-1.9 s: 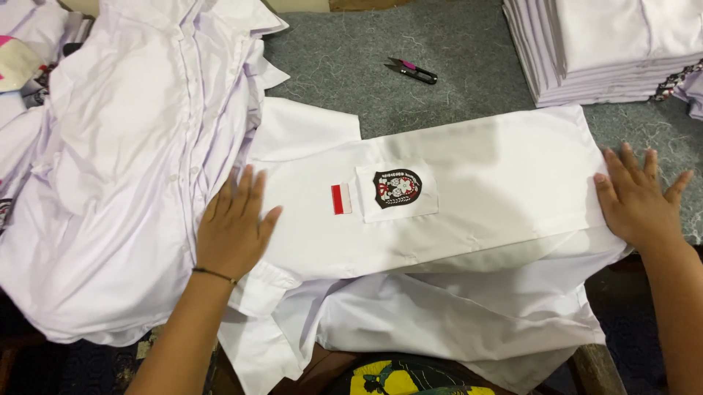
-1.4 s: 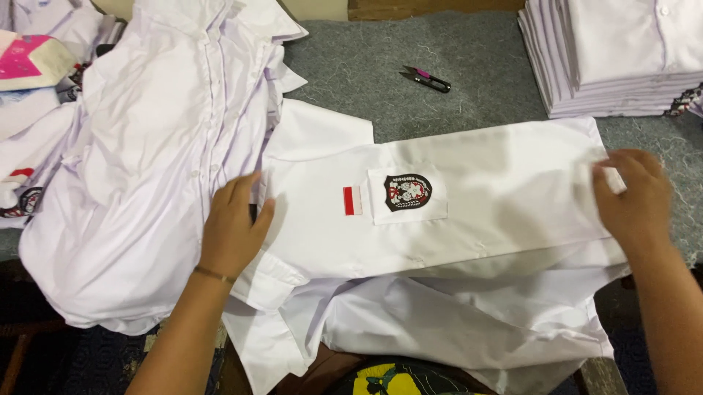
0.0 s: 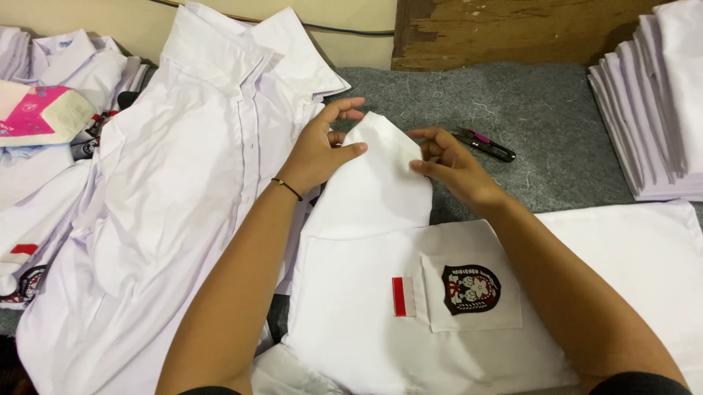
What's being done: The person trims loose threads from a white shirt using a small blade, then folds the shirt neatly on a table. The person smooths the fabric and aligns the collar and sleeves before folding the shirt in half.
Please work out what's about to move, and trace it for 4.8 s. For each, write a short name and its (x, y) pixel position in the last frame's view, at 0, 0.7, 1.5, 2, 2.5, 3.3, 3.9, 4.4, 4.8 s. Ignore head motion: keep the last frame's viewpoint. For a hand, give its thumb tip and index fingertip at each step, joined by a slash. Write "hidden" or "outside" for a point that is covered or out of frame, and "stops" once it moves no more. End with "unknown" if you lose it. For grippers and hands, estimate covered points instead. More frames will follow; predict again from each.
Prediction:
left hand: (363, 148)/(358, 102) (347, 158)/(360, 140) (443, 338)/(442, 285) (416, 343)/(413, 286) (414, 346)/(414, 295) (408, 342)/(409, 291) stops
right hand: (415, 165)/(413, 133) (425, 164)/(423, 139) (364, 253)/(335, 233) (355, 200)/(329, 182) (375, 162)/(356, 125) (378, 152)/(364, 127) (340, 238)/(316, 212) (376, 146)/(368, 119) (335, 254)/(305, 238)

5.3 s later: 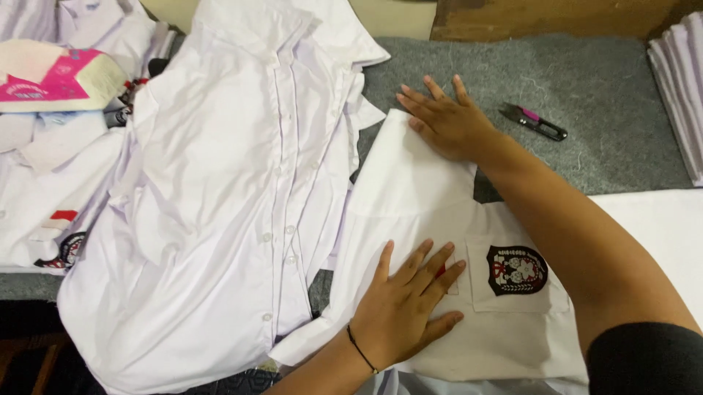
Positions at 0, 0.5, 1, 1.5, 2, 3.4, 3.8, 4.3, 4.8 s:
right hand: (411, 125)/(399, 95) (404, 192)/(380, 169) (458, 113)/(458, 70) (383, 178)/(365, 150) (401, 155)/(384, 131) (402, 173)/(379, 145) (442, 112)/(435, 79) (400, 180)/(374, 156) (396, 179)/(374, 141)

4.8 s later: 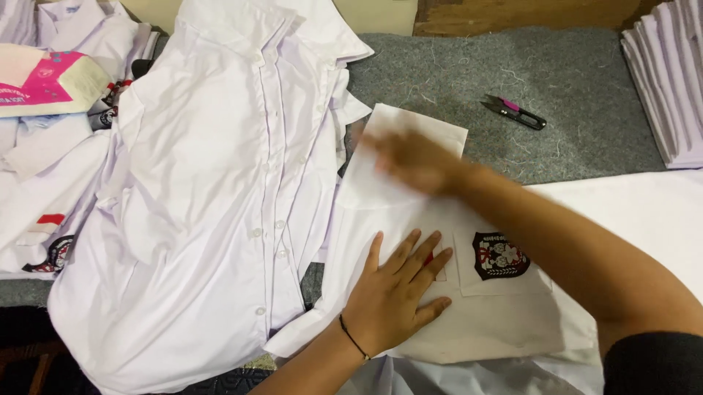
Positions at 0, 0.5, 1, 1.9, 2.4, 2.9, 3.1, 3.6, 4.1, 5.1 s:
white shirt with black crest and red flag patch: (507, 315) (507, 315) (507, 315) (506, 314) (499, 247) (476, 242) stops
left hand: (448, 299)/(449, 251) (451, 296)/(452, 248) (453, 298)/(450, 251) (348, 195)/(345, 198) (307, 84)/(302, 104) (433, 172)/(446, 123) (471, 230)/(478, 185) (505, 258)/(505, 244) (499, 235)/(498, 233) (502, 288)/(526, 276)
right hand: (381, 171)/(359, 135) (391, 131)/(372, 110) (525, 131)/(527, 133) outside outside (564, 167)/(565, 130) (478, 229)/(470, 196) (536, 262)/(524, 235) (521, 263)/(517, 252) outside

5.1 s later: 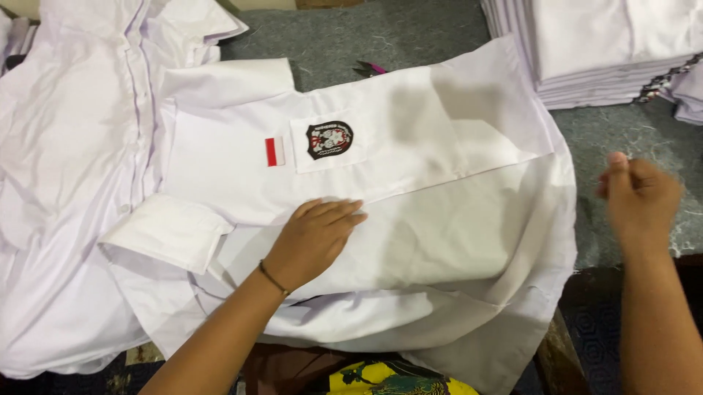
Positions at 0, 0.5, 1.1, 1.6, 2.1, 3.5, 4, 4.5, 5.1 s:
white shirt with black crest and red flag patch: (354, 197) (354, 197) (354, 197) (354, 197) (354, 197) (359, 204) (351, 240) (357, 244) (359, 237)
left hand: (346, 231)/(364, 218) (341, 207)/(335, 176) (222, 274)/(216, 256) (320, 230)/(330, 221) (335, 212)/(343, 201) (156, 285)/(157, 272) (92, 313)/(93, 288) (282, 211)/(279, 184) (266, 197)/(248, 167)
right hand: (616, 155)/(603, 183) (369, 197)/(365, 162) (572, 154)/(579, 149) (546, 95)/(544, 101) (635, 97)/(638, 107) (550, 146)/(563, 151) (562, 195)/(575, 205) (376, 202)/(368, 174) (537, 150)/(545, 128)

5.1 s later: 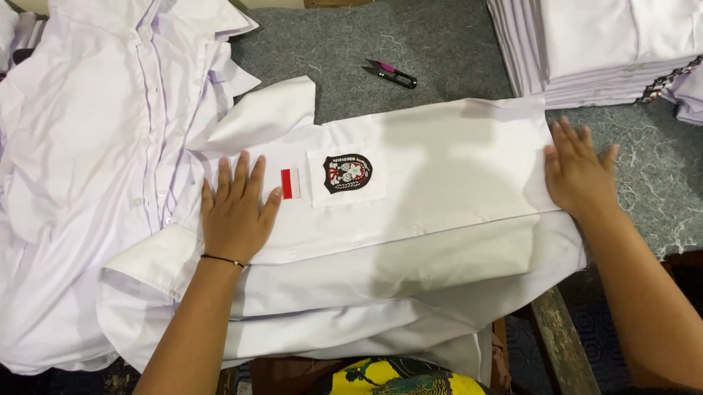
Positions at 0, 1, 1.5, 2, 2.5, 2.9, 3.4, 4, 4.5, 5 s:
white shirt with black crest and red flag patch: (368, 233) (365, 236) (368, 241) (356, 150) (347, 142) (342, 150) (342, 150) (346, 166) (340, 172) (346, 173)
left hand: (279, 191)/(261, 162) (228, 160)/(199, 121) (183, 115)/(180, 117) outside (200, 43)/outside (204, 174)/(198, 134) (198, 294)/(162, 272) (211, 289)/(186, 272) (169, 263)/(167, 259) (101, 301)/(40, 307)
right hand: (545, 147)/(553, 126) (504, 121)/(491, 95) (517, 91)/(518, 94) outside/(522, 4) (491, 7)/outside (496, 148)/(497, 151) (522, 306)/(520, 286) (631, 291)/(611, 280) (611, 309)/(608, 304) (578, 299)/(596, 294)

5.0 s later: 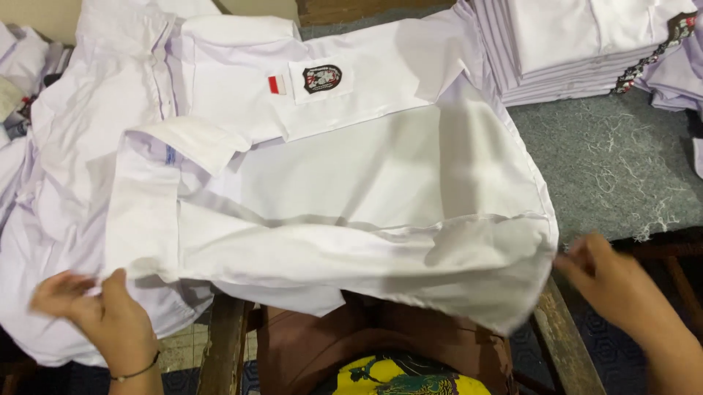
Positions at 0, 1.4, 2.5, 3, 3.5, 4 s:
left hand: (117, 279)/(66, 278) (257, 193)/(246, 162) (360, 239)/(361, 199) stops
right hand: (558, 270)/(575, 265) (533, 192)/(542, 200) (589, 148)/(610, 119) (536, 158)/(540, 128) (461, 165)/(461, 132) (468, 163)/(470, 129)

